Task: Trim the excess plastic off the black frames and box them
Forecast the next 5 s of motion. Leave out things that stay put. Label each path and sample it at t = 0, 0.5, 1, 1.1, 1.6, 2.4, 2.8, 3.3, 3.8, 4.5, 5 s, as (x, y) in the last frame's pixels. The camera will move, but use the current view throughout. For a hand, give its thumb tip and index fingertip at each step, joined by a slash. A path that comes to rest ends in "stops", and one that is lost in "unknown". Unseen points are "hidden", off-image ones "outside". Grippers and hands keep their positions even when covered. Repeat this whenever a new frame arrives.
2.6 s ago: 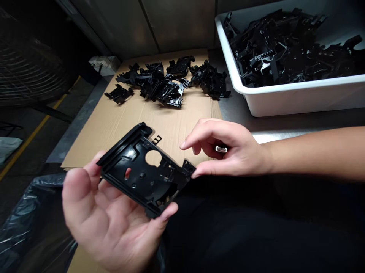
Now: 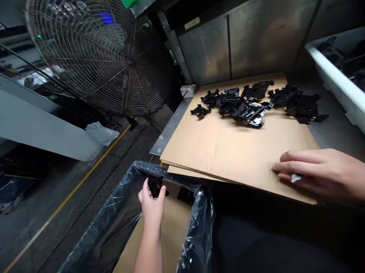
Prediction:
black plastic frame: hidden hidden hidden hidden hidden (230, 125) (261, 138) (294, 177) (291, 191) (276, 175) (298, 182)
black plastic frame: hidden hidden hidden hidden hidden (259, 139) (273, 140) stops
small metal trimming knife: (296, 178) (294, 177) (292, 176) (285, 176) (265, 166) (279, 156) (297, 157) (362, 156) (334, 154) (330, 155) (326, 188)

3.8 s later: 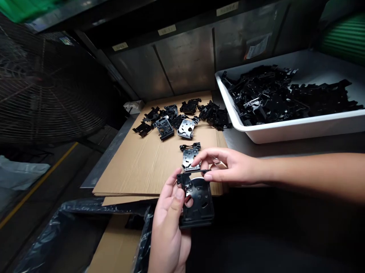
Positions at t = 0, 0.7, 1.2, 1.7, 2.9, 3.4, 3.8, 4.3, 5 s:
black plastic frame: (195, 199) (181, 190) (187, 194) (187, 195) (191, 198) (185, 193) (195, 202) (183, 189) (192, 179)
small metal trimming knife: (216, 162) (204, 167) (205, 193) (205, 194) (224, 173) (231, 183) (226, 170) (233, 183) (233, 167)
left hand: (180, 185)/(177, 171) (187, 199)/(152, 172) (202, 207)/(164, 174) (206, 210)/(166, 177) (190, 219)/(163, 173) (207, 222)/(150, 174) (214, 240)/(163, 179) (199, 221)/(154, 173) (187, 188)/(187, 168)
right hand: (202, 181)/(193, 168) (210, 167)/(209, 179) (209, 193)/(217, 193) (209, 194)/(218, 192) (216, 202)/(199, 175) (214, 216)/(209, 192) (210, 191)/(193, 167) (210, 210)/(203, 187) (207, 190)/(213, 177)

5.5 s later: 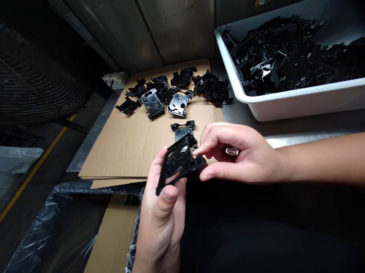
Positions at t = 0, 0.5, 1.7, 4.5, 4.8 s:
black plastic frame: (180, 163) (168, 178) (163, 175) hidden hidden
black plastic frame: (184, 133) (184, 133) (184, 133) (175, 136) (184, 147)
small metal trimming knife: (232, 152) (231, 176) (232, 163) (208, 144) (214, 144)
left hand: (172, 182)/(167, 148) (198, 206)/(112, 183) (196, 203)/(123, 158) (85, 186)/(69, 178) (185, 173)/(160, 136)
right hand: (199, 185)/(202, 162) (207, 192)/(196, 178) (204, 193)/(196, 171) (195, 153)/(195, 142) (201, 125)/(205, 134)

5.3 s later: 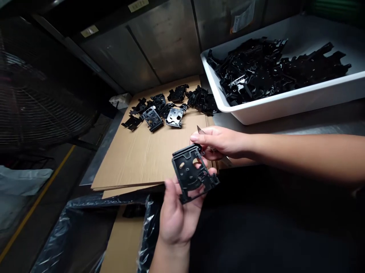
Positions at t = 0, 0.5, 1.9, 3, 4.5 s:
black plastic frame: (193, 174) (190, 178) (175, 179) (169, 173) (169, 177)
small metal trimming knife: (214, 147) (197, 142) (190, 177) (204, 161) (212, 163)
left hand: (158, 176)/(191, 165) (189, 190)/(167, 160) (196, 184)/(154, 164) (161, 181)/(153, 158) (188, 202)/(149, 164)
right hand: (186, 138)/(199, 153) (192, 138)/(190, 154) (193, 179)/(201, 180) (192, 177)/(183, 163) (194, 186)/(185, 173)

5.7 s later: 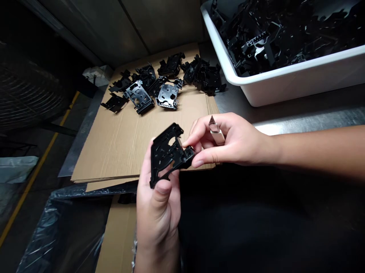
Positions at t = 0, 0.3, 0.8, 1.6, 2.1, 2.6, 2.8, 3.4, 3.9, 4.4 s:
black plastic frame: (169, 155) (153, 157) (154, 162) (154, 159) (149, 159) (150, 160) (152, 161) (152, 161) (154, 156) (155, 156)
small metal trimming knife: (216, 132) (213, 140) (211, 137) (212, 135) (212, 133) (214, 137) (219, 145) (217, 148) (216, 146) (214, 149)
left hand: (163, 177)/(164, 151) (181, 183)/(103, 153) (190, 192)/(111, 171) (185, 183)/(132, 163) (185, 185)/(101, 156) (182, 182)/(101, 157) (181, 184)/(103, 158) (180, 176)/(103, 155) (181, 174)/(109, 151) (180, 172)/(115, 149)
right hand: (192, 173)/(187, 151) (193, 175)/(183, 160) (192, 175)/(187, 158) (190, 168)/(179, 152) (191, 171)/(183, 152) (190, 173)/(183, 156) (194, 178)/(185, 162) (193, 178)/(187, 164) (192, 172)/(187, 159) (191, 169)/(186, 159)

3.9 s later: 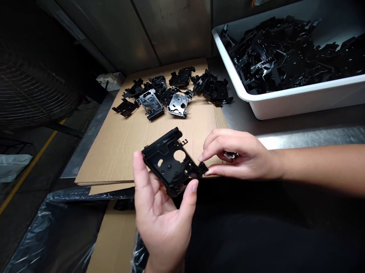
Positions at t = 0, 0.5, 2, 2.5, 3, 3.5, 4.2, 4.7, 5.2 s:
black plastic frame: (172, 162) (173, 162) (173, 163) (175, 164) (174, 164) (176, 163) (184, 161) (190, 167) (181, 170)
small metal trimming knife: (230, 155) (229, 158) (230, 159) (231, 159) (231, 155) (228, 154) (232, 157) (238, 162) (237, 165)
left hand: (194, 180)/(134, 155) (193, 179)/(138, 153) (195, 180)/(135, 155) (192, 180)/(141, 153) (202, 180)/(137, 147) (210, 183)/(139, 147) (184, 184)/(162, 146) (172, 196)/(175, 152) (202, 200)/(151, 153)
right hand: (207, 179)/(203, 166) (206, 176)/(202, 166) (207, 177)/(203, 164) (207, 182)/(203, 165) (208, 177)/(205, 161) (207, 175)/(203, 162) (210, 186)/(207, 163) (215, 193)/(212, 168) (214, 191)/(208, 170)

